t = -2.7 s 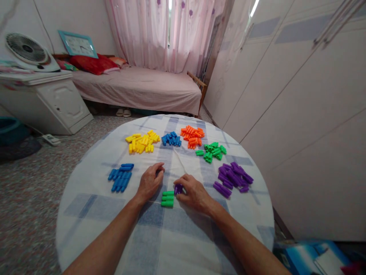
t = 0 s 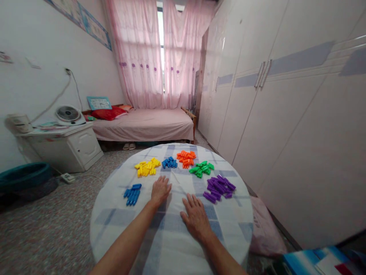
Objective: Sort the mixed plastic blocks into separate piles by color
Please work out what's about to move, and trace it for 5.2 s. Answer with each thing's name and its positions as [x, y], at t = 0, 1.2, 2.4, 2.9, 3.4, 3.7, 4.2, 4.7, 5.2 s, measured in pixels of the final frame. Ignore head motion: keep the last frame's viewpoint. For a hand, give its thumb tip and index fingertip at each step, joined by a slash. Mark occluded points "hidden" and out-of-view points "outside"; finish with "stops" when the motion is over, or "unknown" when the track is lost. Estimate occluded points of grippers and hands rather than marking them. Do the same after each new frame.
bunch of long blue blocks: [134, 195] [153, 191] [164, 181] stops
small blue block: [128, 193] [128, 193] [128, 193] [128, 193] [128, 193] [128, 193] [128, 193] [174, 178] [163, 158]
pile of yellow blocks: [147, 167] [147, 167] [147, 169] [141, 179] [140, 183] [141, 184] [142, 182] [139, 180] [139, 180]
left hand: [171, 185]/[170, 181] [156, 193]/[156, 187] [159, 165]/[157, 165] [151, 171]/[150, 172] [147, 168]/[147, 168] [143, 171]/[144, 172] [136, 174]/[135, 171] [174, 181]/[178, 176] [164, 158]/[163, 157]
right hand: [183, 213]/[183, 199] [178, 189]/[176, 184] [178, 184]/[175, 180] [178, 183]/[175, 181] [178, 183]/[175, 181] [178, 183]/[176, 181] [177, 183]/[175, 180] [182, 179]/[181, 175] [180, 181]/[179, 176]

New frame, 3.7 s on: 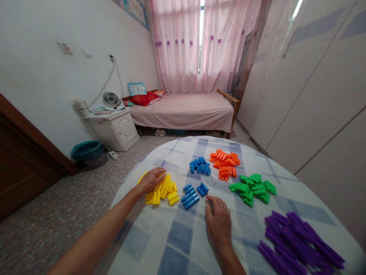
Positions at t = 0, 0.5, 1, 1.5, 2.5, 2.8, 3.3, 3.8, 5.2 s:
bunch of long blue blocks: [189, 196] [189, 196] [189, 196] [189, 196] [195, 179] [195, 161] hidden hidden hidden
small blue block: [202, 189] [202, 189] [204, 193] [190, 158] hidden hidden hidden hidden hidden
pile of purple blocks: [297, 244] [297, 244] [297, 244] [297, 244] [297, 244] [297, 244] [297, 244] [297, 244] [253, 256]
left hand: [164, 174]/[166, 173] [156, 176]/[156, 170] [203, 197]/[210, 190] [192, 158]/[191, 155] [196, 183]/[199, 173] [197, 160]/[196, 154] [211, 172]/[213, 173] [199, 194]/[204, 189] [183, 263]/[189, 243]
right hand: [210, 205]/[206, 198] [209, 205]/[206, 198] [218, 201]/[216, 193] [214, 203]/[213, 193] [213, 204]/[211, 194] [213, 205]/[211, 194] [213, 207]/[210, 195] [213, 203]/[210, 194] [261, 235]/[256, 220]

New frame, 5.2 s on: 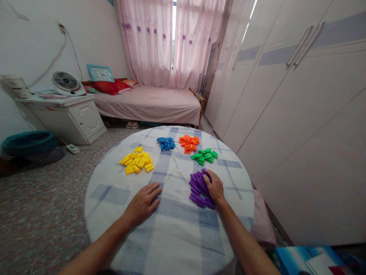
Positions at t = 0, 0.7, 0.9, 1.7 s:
pile of purple blocks: [201, 189] [175, 193] [177, 196] [177, 191]
left hand: [158, 200]/[162, 190] [159, 204]/[163, 188] [167, 226]/[173, 194] [165, 165]/[170, 166]
right hand: [205, 176]/[204, 171] [180, 182]/[186, 175] [188, 180]/[191, 174] [202, 166]/[205, 161]

